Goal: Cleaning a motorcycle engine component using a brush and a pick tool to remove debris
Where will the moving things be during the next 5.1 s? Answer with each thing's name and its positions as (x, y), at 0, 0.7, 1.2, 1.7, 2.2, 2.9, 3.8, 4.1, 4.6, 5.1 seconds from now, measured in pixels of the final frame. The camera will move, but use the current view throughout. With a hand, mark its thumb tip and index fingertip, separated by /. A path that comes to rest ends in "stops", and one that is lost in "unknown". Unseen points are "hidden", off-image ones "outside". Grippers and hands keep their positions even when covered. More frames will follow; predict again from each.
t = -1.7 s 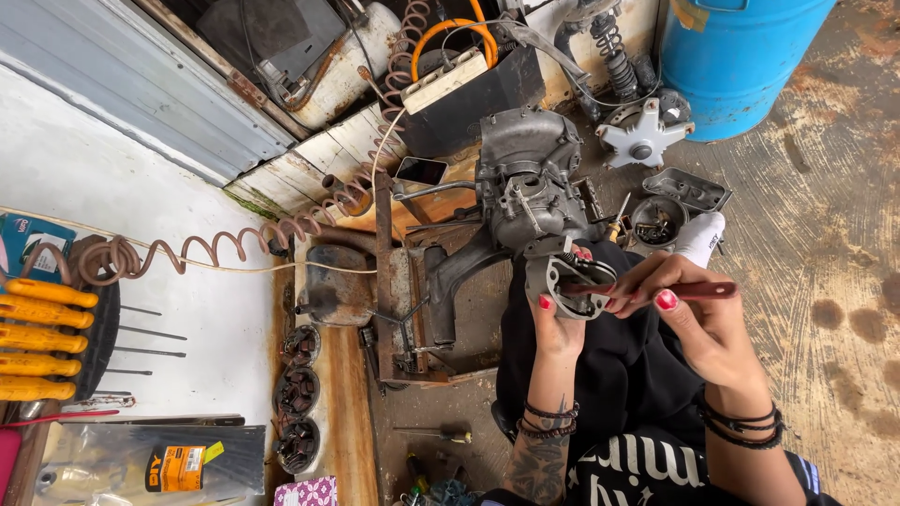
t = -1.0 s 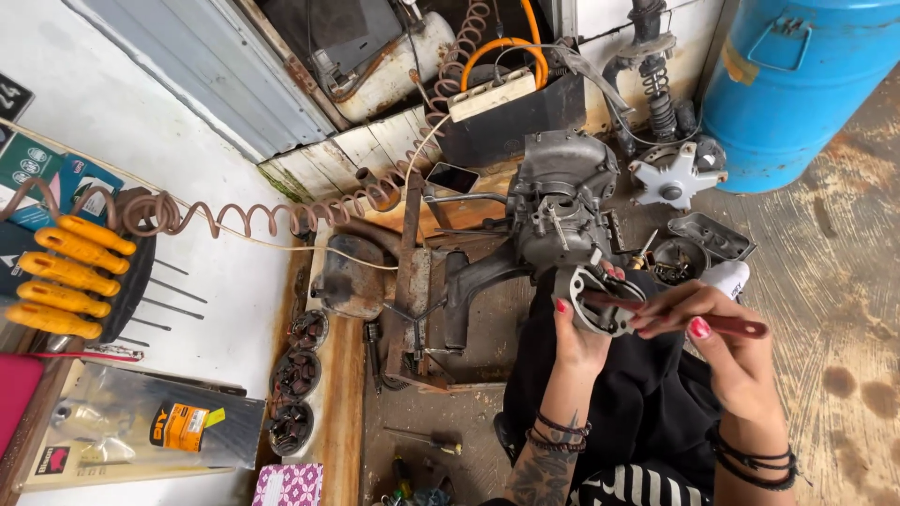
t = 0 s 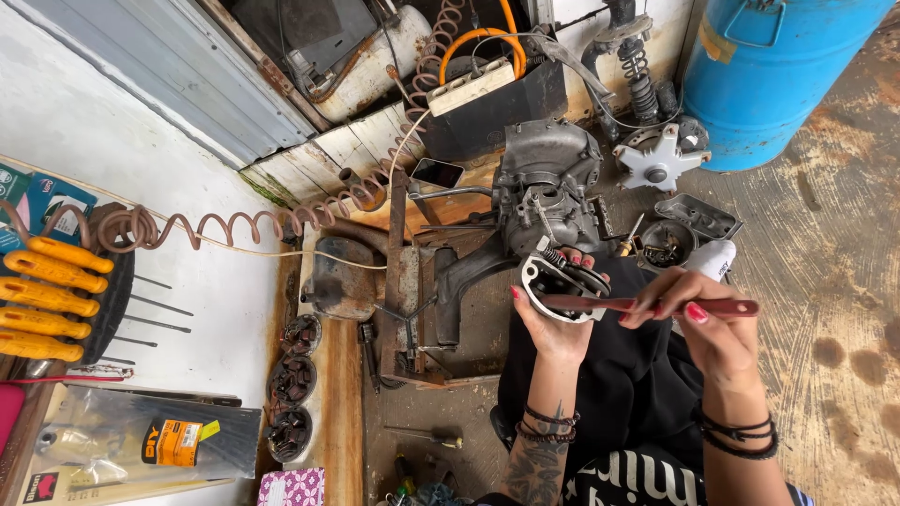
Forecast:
grey metal gear selector housing: (562, 285) (565, 282) (570, 277) (576, 272) (579, 275) (592, 273) (603, 288) (598, 286) (596, 280) (582, 284)
red-handled brush: (648, 305) (644, 298) (641, 294) (651, 288) (675, 286) (683, 288) (720, 287) (757, 279) (699, 293) (720, 285)
left hand: (513, 289)/(559, 256) (520, 287)/(568, 252) (527, 272)/(560, 246) (554, 286)/(556, 241) (557, 283)/(560, 244) (580, 287)/(581, 249) (585, 296)/(579, 252) (574, 290)/(587, 252) (566, 282)/(586, 247) (552, 293)/(578, 250)
right hand: (689, 309)/(659, 317) (679, 298)/(652, 315) (655, 303)/(628, 305) (662, 294)/(647, 281) (702, 290)/(703, 281) (700, 292)/(693, 283) (746, 290)/(737, 290) (806, 296)/(803, 291) (728, 298)/(718, 282) (761, 280)/(760, 286)

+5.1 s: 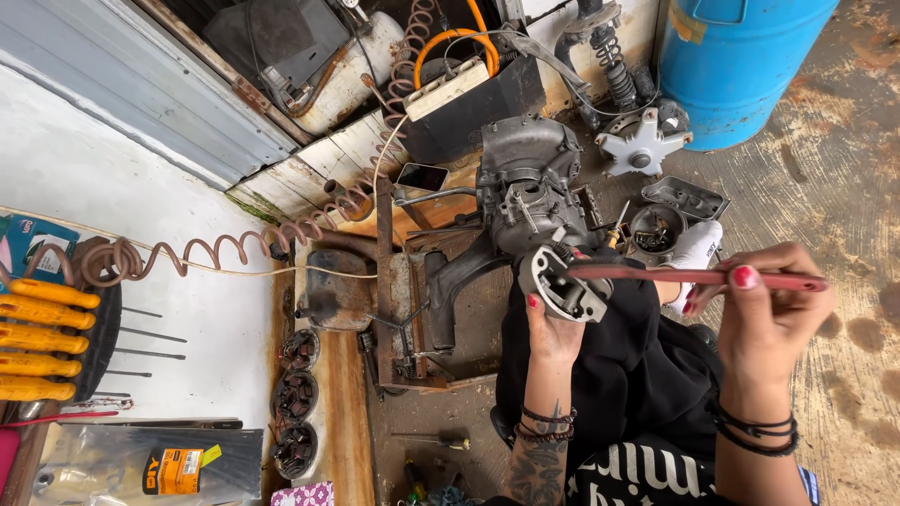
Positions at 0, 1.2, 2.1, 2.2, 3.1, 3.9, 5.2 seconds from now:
grey metal gear selector housing: (564, 282) (568, 278) (563, 288) (565, 288) (598, 246) (550, 245) (566, 276)
red-handled brush: (697, 277) (640, 289) (635, 326) (675, 313) (681, 274) (623, 233) (639, 241)
left hand: (535, 295)/(559, 248) (497, 310)/(518, 266) (524, 307)/(550, 247) (527, 305)/(553, 247) (551, 234)/(585, 212) (514, 246)/(532, 224) (532, 278)/(572, 244)
right hand: (737, 269)/(738, 275) (672, 302)/(648, 290) (662, 335)/(646, 326) (693, 321)/(677, 297) (687, 279)/(676, 299) (622, 213)/(628, 210) (651, 249)/(635, 235)

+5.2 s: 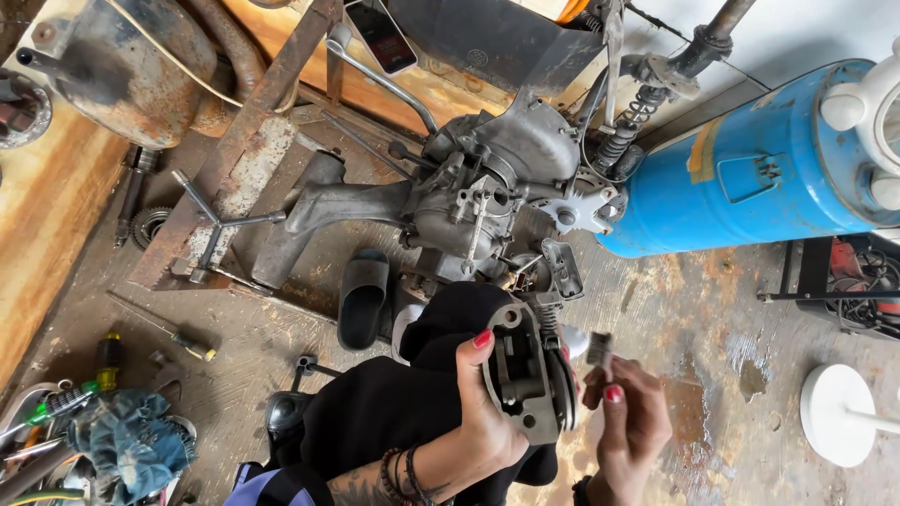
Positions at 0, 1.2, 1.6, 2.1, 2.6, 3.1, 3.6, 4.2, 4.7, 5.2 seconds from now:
grey metal gear selector housing: (529, 368) (534, 399) (525, 465) (593, 370) (521, 315) (516, 378) (516, 386) (508, 377) (520, 441) (514, 443)
red-handled brush: (607, 374) (580, 486) outside outside (567, 480) (497, 492) (555, 477) outside outside outside
left hand: (488, 334)/(560, 337) (508, 327)/(584, 302) (473, 365)/(578, 348) (596, 251)/(709, 326) (521, 236)/(597, 255) (525, 278)/(585, 318) (512, 292)/(594, 319) (508, 285)/(581, 319) (520, 357)/(576, 361) (500, 366)/(565, 357)
right hand: (611, 390)/(612, 368) outside/(587, 477) outside outside outside/(599, 467) outside/(513, 468) (540, 503)/(578, 458) outside/(495, 479) outside/(548, 487) outside/(546, 492)

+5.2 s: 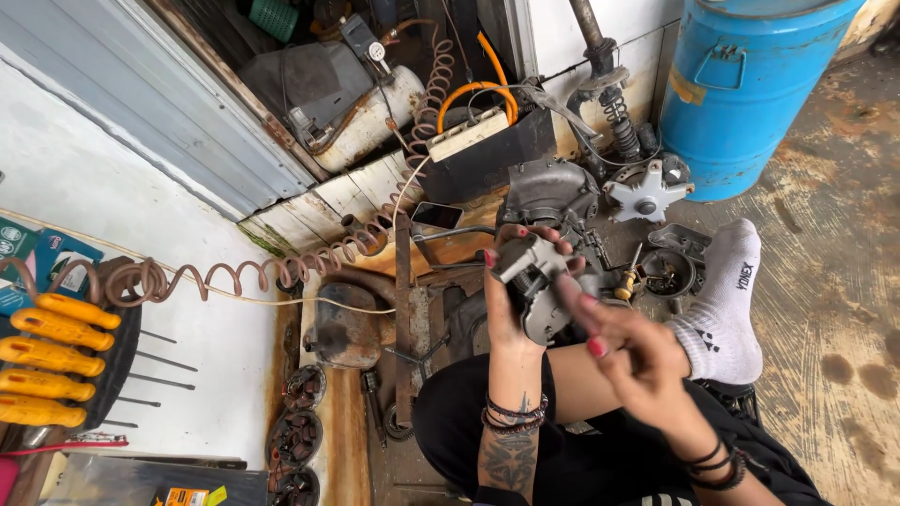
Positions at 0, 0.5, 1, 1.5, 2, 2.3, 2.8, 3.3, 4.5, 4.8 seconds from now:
red-handled brush: (592, 325) (584, 336) (599, 309) (593, 336) (607, 321) (615, 312) (607, 352) (613, 323) (620, 323) (617, 339)
left hand: (491, 255)/(523, 238) (484, 260)/(515, 244) (494, 262)/(521, 251) (485, 258)/(541, 234) (489, 259)/(537, 240) (485, 252)/(519, 235) (481, 253)/(523, 237) (499, 253)/(535, 239) (487, 260)/(526, 245) (487, 261)/(528, 246)
right hand: (595, 341)/(589, 306) (584, 351)/(573, 316) (608, 331)/(606, 291) (595, 356)/(589, 315) (609, 340)/(602, 301) (618, 330)/(609, 295) (608, 366)/(583, 334) (617, 340)/(607, 301) (622, 335)/(605, 300) (618, 351)/(598, 316)

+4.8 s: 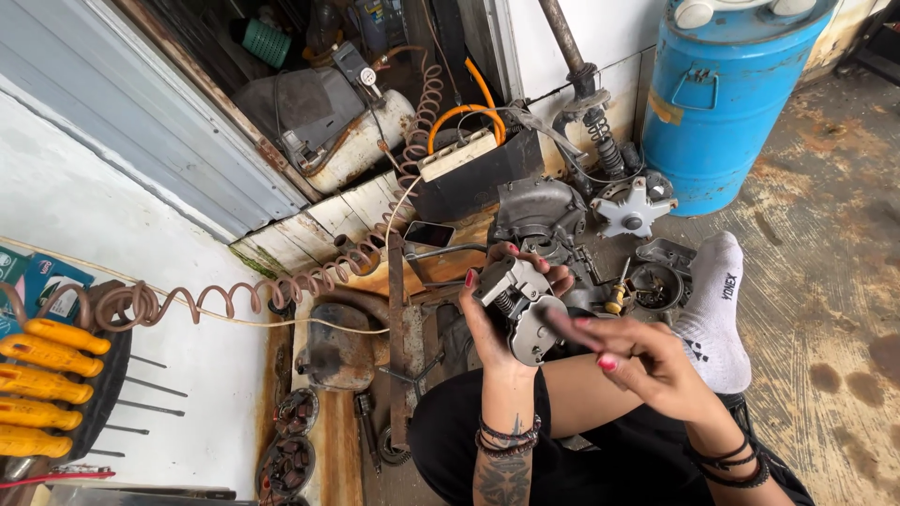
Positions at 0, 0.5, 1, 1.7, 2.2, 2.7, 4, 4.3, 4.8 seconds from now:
grey metal gear selector housing: (520, 309) (521, 306) (513, 309) (519, 299) (525, 299) (497, 310) (515, 282) (528, 258) (532, 282)
red-handled brush: (600, 346) (583, 369) (582, 372) (597, 346) (588, 329) (571, 356) (582, 349) (608, 315) (616, 340)
left hand: (473, 273)/(512, 258) (472, 270)/(511, 254) (461, 273)/(506, 256) (470, 271)/(508, 250) (483, 289)/(504, 263) (454, 309)/(470, 279) (473, 258)/(508, 242) (482, 252)/(519, 222) (504, 302)/(508, 243)
right hand: (602, 357)/(582, 324) (582, 381)/(558, 352) (583, 385)/(560, 356) (601, 357)/(580, 323) (586, 350)/(590, 310) (575, 370)/(566, 333) (588, 354)/(564, 343) (615, 323)/(598, 307) (618, 344)/(606, 330)

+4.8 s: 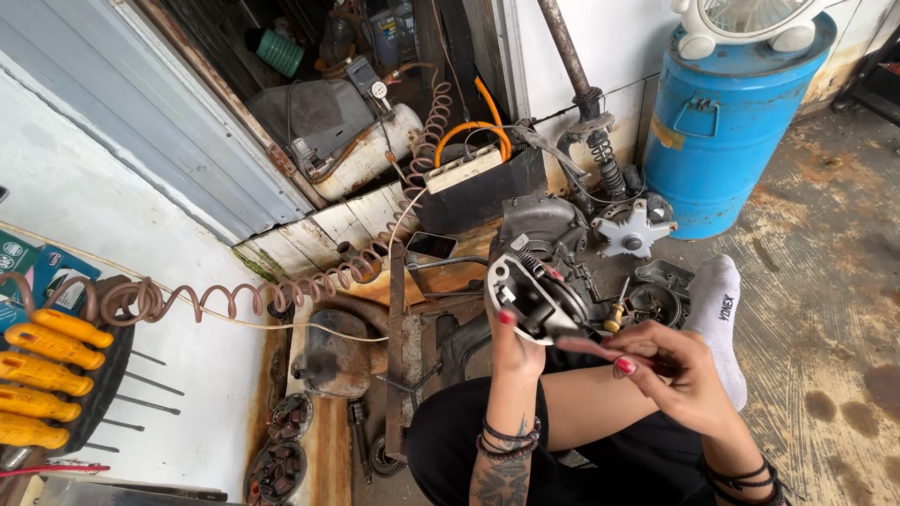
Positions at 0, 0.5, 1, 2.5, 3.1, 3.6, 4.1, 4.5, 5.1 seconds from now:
grey metal gear selector housing: (537, 297) (528, 307) (521, 303) (494, 311) (506, 315) (503, 318) (510, 324) (522, 330) (572, 330)
red-handled brush: (619, 357) (612, 334) (601, 337) (598, 351) (590, 363) (602, 360) (598, 360) (599, 350) (625, 358)
left hand: (509, 315)/(514, 258) (557, 337)/(478, 276) (543, 334)/(479, 272) (488, 332)/(475, 274) (490, 336)/(482, 275) (488, 340)/(478, 280) (517, 365)/(507, 286) (514, 368)/(525, 291) (518, 352)/(566, 282)
right hand: (620, 362)/(608, 347) (618, 342)/(614, 336) (603, 341)/(605, 343) (607, 358)/(599, 356) (593, 369)/(588, 365) (603, 366)/(599, 370) (601, 361)/(589, 366) (593, 356)/(590, 348) (617, 359)/(617, 357)

